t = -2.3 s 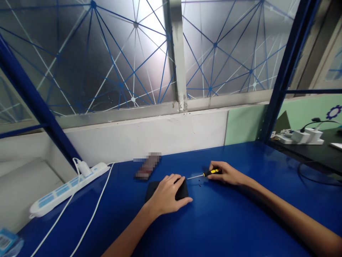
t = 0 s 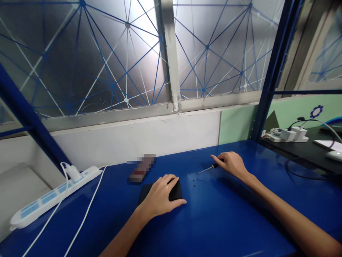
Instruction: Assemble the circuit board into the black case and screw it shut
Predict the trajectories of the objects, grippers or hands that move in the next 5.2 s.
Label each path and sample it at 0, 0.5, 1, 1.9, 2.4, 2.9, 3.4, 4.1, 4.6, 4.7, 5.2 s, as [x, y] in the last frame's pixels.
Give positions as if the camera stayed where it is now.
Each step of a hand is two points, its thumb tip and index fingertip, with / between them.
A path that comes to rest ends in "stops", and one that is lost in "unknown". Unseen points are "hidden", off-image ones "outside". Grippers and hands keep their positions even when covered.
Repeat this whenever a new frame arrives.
black and yellow screwdriver: [215, 166] [211, 170] [204, 176] stops
left hand: [186, 202]/[181, 179] [186, 202]/[181, 179] [188, 192]/[186, 193] [186, 190]/[188, 192] [188, 191]/[186, 192] [186, 190]/[185, 195] [185, 190]/[188, 190] [184, 186]/[185, 188] [185, 201]/[183, 176] [185, 198]/[182, 174] [185, 194]/[182, 172]
right hand: [211, 156]/[221, 167] [206, 160]/[216, 171] [200, 166]/[212, 177] [201, 166]/[212, 177] [203, 168]/[207, 176] [202, 169]/[206, 176] [202, 169]/[205, 176] [204, 166]/[210, 175] [201, 168]/[210, 178] stops

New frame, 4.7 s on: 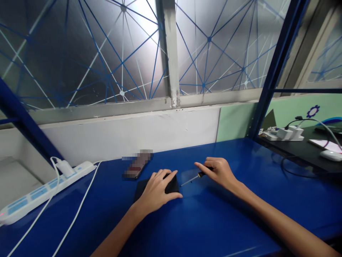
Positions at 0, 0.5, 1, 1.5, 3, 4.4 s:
black and yellow screwdriver: [200, 175] [201, 174] [201, 177] [202, 181] [202, 183] [201, 185]
right hand: [198, 165]/[208, 175] [198, 164]/[208, 175] [204, 183]/[206, 174] [203, 188]/[205, 179] [202, 186]/[209, 187] [200, 185]/[207, 192]

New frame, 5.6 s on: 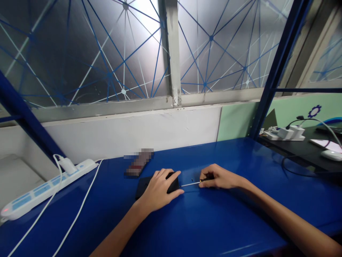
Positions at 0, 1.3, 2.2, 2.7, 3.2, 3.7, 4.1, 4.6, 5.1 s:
black case: [158, 187] [157, 187] [157, 186] [160, 184] [161, 184] [161, 183] [165, 180] [162, 186] [161, 185]
black and yellow screwdriver: [202, 181] [201, 179] [202, 182] [211, 171] [211, 173] [211, 173] [210, 173] [209, 171] [210, 167]
left hand: [182, 191]/[181, 173] [182, 190]/[182, 173] [183, 191]/[182, 172] [164, 193]/[171, 173] [162, 194]/[169, 174] [166, 193]/[167, 169] [168, 186]/[168, 166] [173, 177]/[167, 162] [175, 183]/[177, 178]
right hand: [200, 186]/[205, 187] [198, 182]/[206, 185] [197, 181]/[206, 190] [208, 171]/[220, 176] [209, 173]/[220, 178] [208, 173]/[220, 178] [208, 173]/[221, 178] [207, 171]/[219, 176] [207, 167]/[220, 172]

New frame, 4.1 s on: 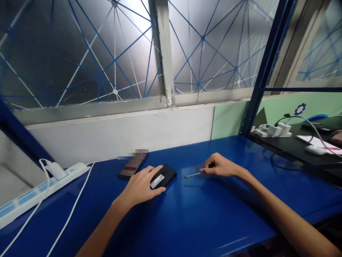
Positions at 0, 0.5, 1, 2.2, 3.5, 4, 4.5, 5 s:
black case: [159, 181] [156, 187] [155, 187] [151, 190] stops
black and yellow screwdriver: [204, 171] [203, 170] [203, 166] [200, 169] [196, 176] stops
left hand: [162, 187]/[162, 166] [167, 178]/[161, 163] [169, 183]/[171, 178] [170, 176]/[169, 179] [174, 181]/[177, 184] [175, 183]/[179, 182] [183, 214]/[179, 174] [184, 212]/[180, 176]
right hand: [201, 172]/[213, 176] [200, 170]/[213, 175] [200, 166]/[213, 171] [198, 168]/[211, 173] [192, 176]/[205, 180] [192, 177]/[206, 181] [193, 178]/[207, 182] [191, 178]/[205, 184]

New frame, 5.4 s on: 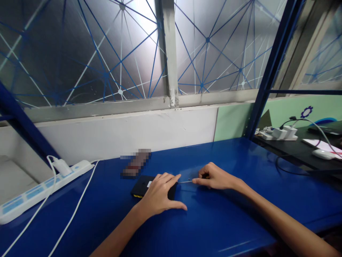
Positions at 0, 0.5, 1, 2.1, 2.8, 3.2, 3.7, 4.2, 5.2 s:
left hand: [188, 213]/[183, 176] [187, 211]/[183, 175] [187, 208]/[184, 174] [181, 211]/[176, 181] stops
right hand: [194, 182]/[208, 187] [198, 187]/[201, 184] [195, 181]/[206, 187] [197, 188]/[201, 180] [195, 183]/[200, 181] [197, 185]/[202, 179] [196, 185]/[199, 178] [196, 179]/[201, 182] [196, 176]/[202, 184]

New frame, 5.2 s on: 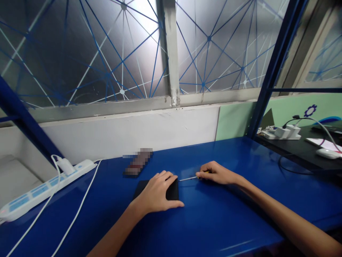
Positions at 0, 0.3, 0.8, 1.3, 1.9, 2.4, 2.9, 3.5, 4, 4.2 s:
black and yellow screwdriver: [200, 176] [200, 177] [200, 178] [200, 177] [209, 172] [201, 178] [201, 179] [200, 185] stops
left hand: [184, 208]/[180, 178] [184, 207]/[181, 179] [184, 206]/[180, 179] [184, 207]/[180, 179] [184, 204]/[179, 176] [181, 187]/[183, 184] [182, 190]/[183, 187] [178, 203]/[183, 175] [180, 203]/[183, 176] [180, 200]/[182, 175]
right hand: [198, 176]/[204, 183] [199, 184]/[202, 176] [198, 186]/[202, 178] [197, 181]/[201, 183] [208, 172]/[214, 176] [199, 179]/[205, 184] [199, 180]/[203, 184] [200, 186]/[204, 189] [198, 187]/[207, 190] [203, 195]/[203, 185]

